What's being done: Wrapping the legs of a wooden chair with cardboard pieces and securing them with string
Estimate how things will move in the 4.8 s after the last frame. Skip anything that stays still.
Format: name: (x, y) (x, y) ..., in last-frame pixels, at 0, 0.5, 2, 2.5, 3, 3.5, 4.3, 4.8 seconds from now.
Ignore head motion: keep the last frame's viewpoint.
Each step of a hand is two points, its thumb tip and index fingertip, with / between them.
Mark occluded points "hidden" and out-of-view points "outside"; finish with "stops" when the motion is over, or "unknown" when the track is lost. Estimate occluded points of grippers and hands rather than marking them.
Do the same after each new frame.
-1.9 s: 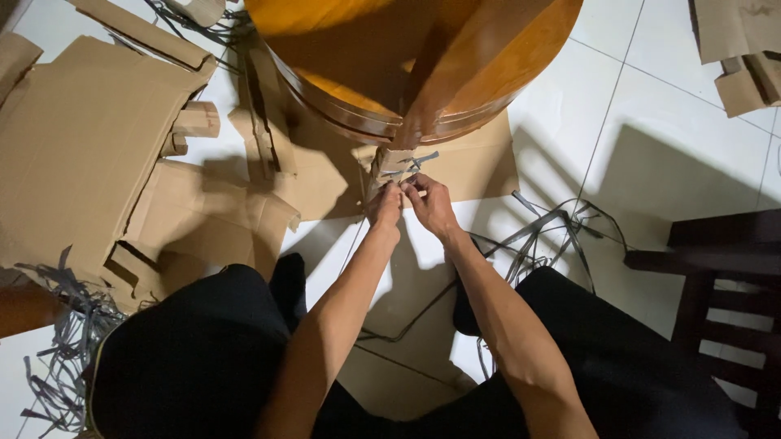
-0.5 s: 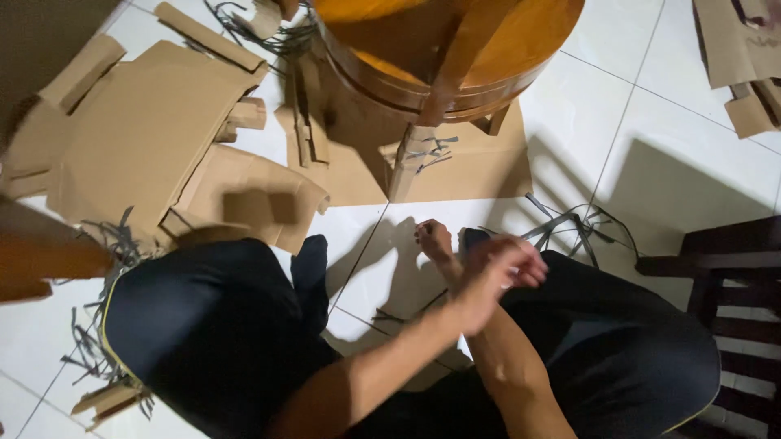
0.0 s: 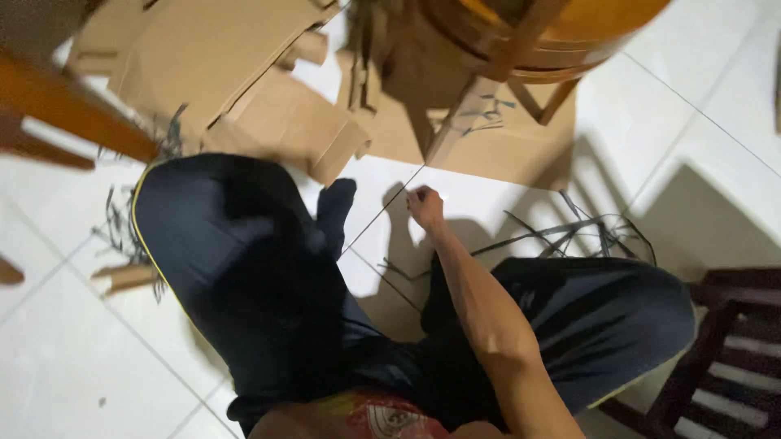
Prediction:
wooden chair with round seat: (531, 24) (531, 24) (531, 24) (531, 24) (531, 24) (526, 59) (529, 32) (527, 25)
gray plastic string: hidden hidden (190, 176) (273, 122) (431, 189) (493, 189) (459, 174) (461, 170)
right hand: (410, 198)/(410, 199) (330, 212)/(323, 212) (358, 206)/(351, 205) (366, 164)/(371, 147) (439, 190)/(431, 187) (495, 190)/(491, 191) (442, 151)/(447, 149) (458, 170)/(458, 162)

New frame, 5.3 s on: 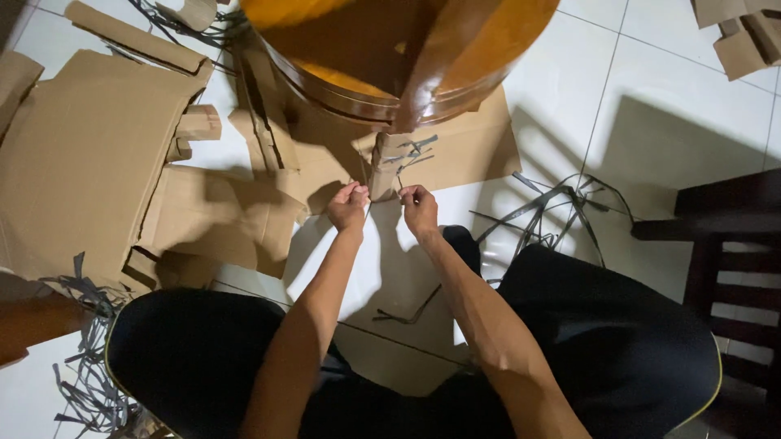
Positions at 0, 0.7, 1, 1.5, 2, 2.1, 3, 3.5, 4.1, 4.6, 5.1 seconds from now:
left hand: (358, 188)/(356, 183) (369, 187)/(365, 187) (373, 190)/(369, 191) (383, 194)/(381, 192) (387, 185)/(386, 188) (387, 184)/(386, 188) (391, 186)/(386, 188) (396, 184)/(388, 188) (395, 185)/(392, 184) (386, 182)/(385, 188) (383, 189)/(383, 192)
right hand: (405, 193)/(401, 195) (404, 205)/(399, 206) (402, 205)/(398, 207) (397, 209)/(392, 211) (392, 204)/(390, 207) (400, 194)/(401, 189) (405, 189)/(401, 196) (401, 195)/(398, 202) (405, 180)/(402, 187) (404, 182)/(398, 190) (392, 191)/(386, 190)

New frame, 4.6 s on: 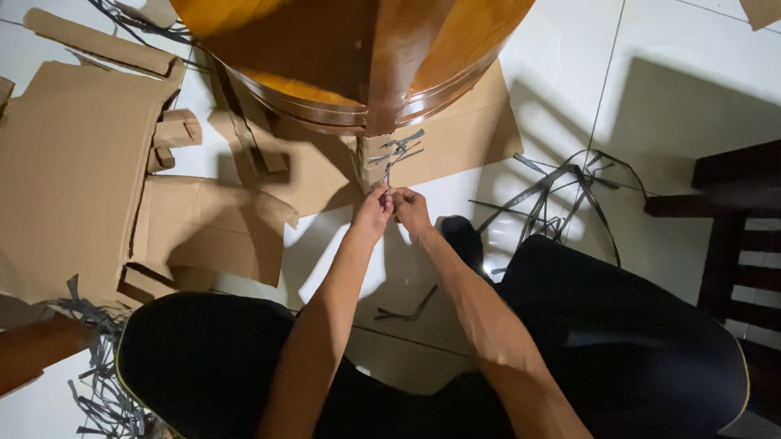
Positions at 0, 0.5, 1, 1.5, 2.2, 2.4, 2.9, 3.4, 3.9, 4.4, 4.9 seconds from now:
right hand: (403, 181)/(398, 190) (391, 193)/(384, 192) (407, 175)/(403, 178) (402, 159)/(399, 154) (402, 160)/(394, 155) (402, 159)/(395, 155) (403, 167)/(400, 166) (394, 170)/(398, 175) (399, 176)/(396, 181) (393, 180)/(391, 184) (398, 177)/(397, 181)

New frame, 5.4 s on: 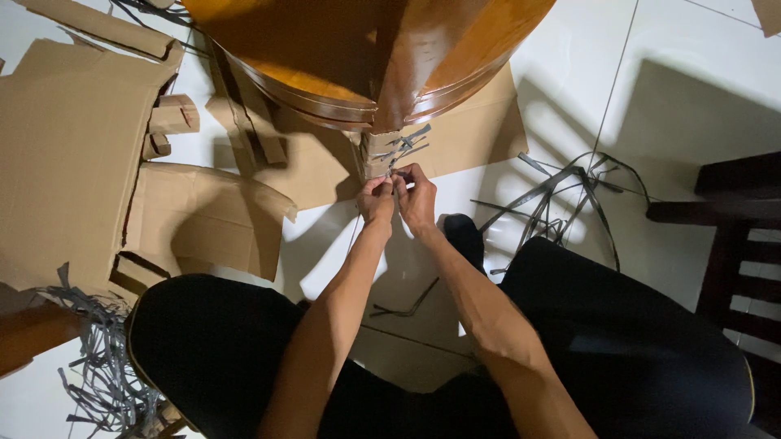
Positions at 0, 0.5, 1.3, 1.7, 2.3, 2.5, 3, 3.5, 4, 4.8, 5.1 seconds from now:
left hand: (390, 176)/(385, 175) (392, 176)/(386, 175) (388, 178)/(383, 177) (388, 181)/(382, 177) (387, 180)/(382, 179) (385, 182)/(387, 183) (383, 184)/(381, 182) (388, 244)/(385, 240) (375, 290)/(373, 282) (371, 280)/(367, 267) (288, 309)/(284, 298)
right hand: (395, 176)/(396, 177) (395, 174)/(396, 177) (389, 185)/(385, 180) (395, 179)/(389, 176) (393, 181)/(389, 182) (394, 180)/(390, 182) (400, 168)/(399, 175) (408, 242)/(408, 239) (409, 270)/(408, 262) (395, 260)/(391, 255) (292, 291)/(283, 292)

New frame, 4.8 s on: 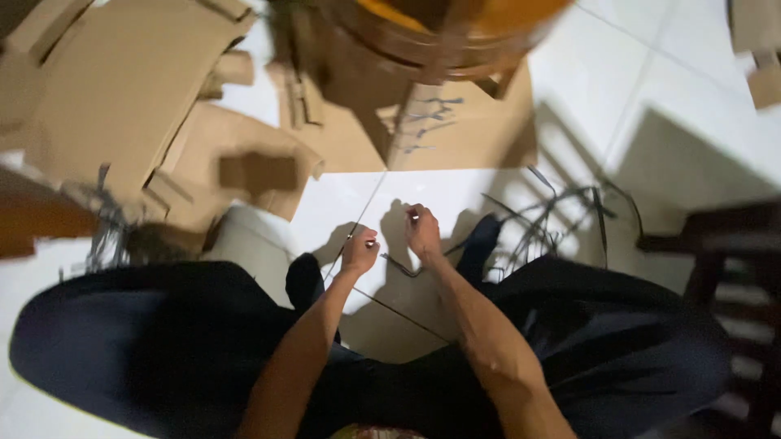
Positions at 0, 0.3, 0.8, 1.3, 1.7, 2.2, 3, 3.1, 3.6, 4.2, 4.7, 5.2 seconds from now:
gray plastic string: hidden hidden hidden (164, 208) (244, 199) (465, 112) (480, 96) (477, 89) (517, 110) (520, 73) (525, 71) (518, 76)
left hand: (380, 243)/(379, 232) (302, 248)/(299, 239) (192, 254)/(180, 250) (177, 201)/(185, 210) (197, 165)/(216, 160) (344, 120)/(347, 86) (413, 90)/(418, 97) (395, 88)/(400, 94) (385, 92)/(389, 47) (384, 65)/(397, 18) (389, 70)/(409, 42) (391, 73)/(409, 46)
right hand: (410, 217)/(407, 213) (314, 225)/(306, 222) (287, 238)/(274, 236) (292, 217)/(284, 203) (271, 207)/(255, 216) (468, 71)/(429, 98) (505, 94)/(498, 117) (511, 89)/(501, 109) (524, 120)/(514, 116) (529, 81)/(538, 31) (535, 80)/(536, 38) (529, 90)/(525, 49)

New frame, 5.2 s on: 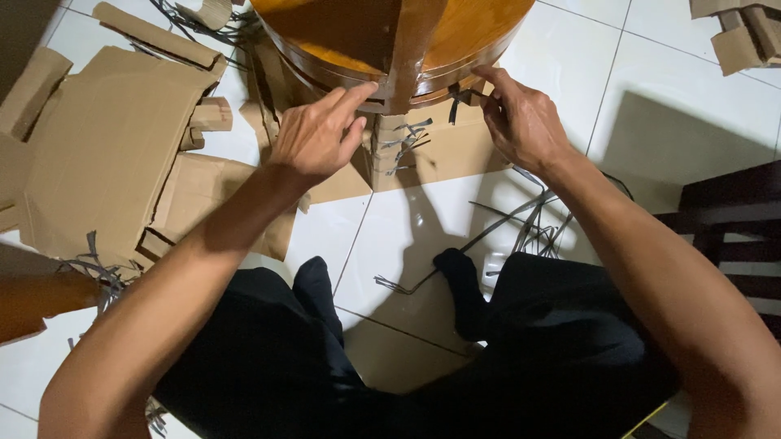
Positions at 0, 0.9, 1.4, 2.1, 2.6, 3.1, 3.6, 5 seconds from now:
wooden chair with round seat: (390, 43) (394, 32) (398, 35) (409, 24) (406, 19) (405, 27) (407, 20) outside
gray plastic string: (478, 95) (526, 116) (499, 109) (460, 143) (531, 132) (551, 56) (529, 78) (559, 43)
flat cardboard sheet: (376, 140) (376, 140) (376, 140) (393, 133) (395, 126) (395, 126) (382, 119) (411, 125)
left hand: (355, 114)/(368, 86) (362, 61)/(303, 67) (363, 62)/(306, 61) (299, 43)/(299, 42) (309, 36)/(277, 42) (360, 36)/(296, 41) (319, 7)/(294, 13) (355, 26)/(312, 36)
right hand: (491, 107)/(480, 70) outside/(502, 34) outside/(492, 14) (492, 30)/(466, 58) (555, 41)/(551, 53) outside outside (477, 57)/(515, 34)

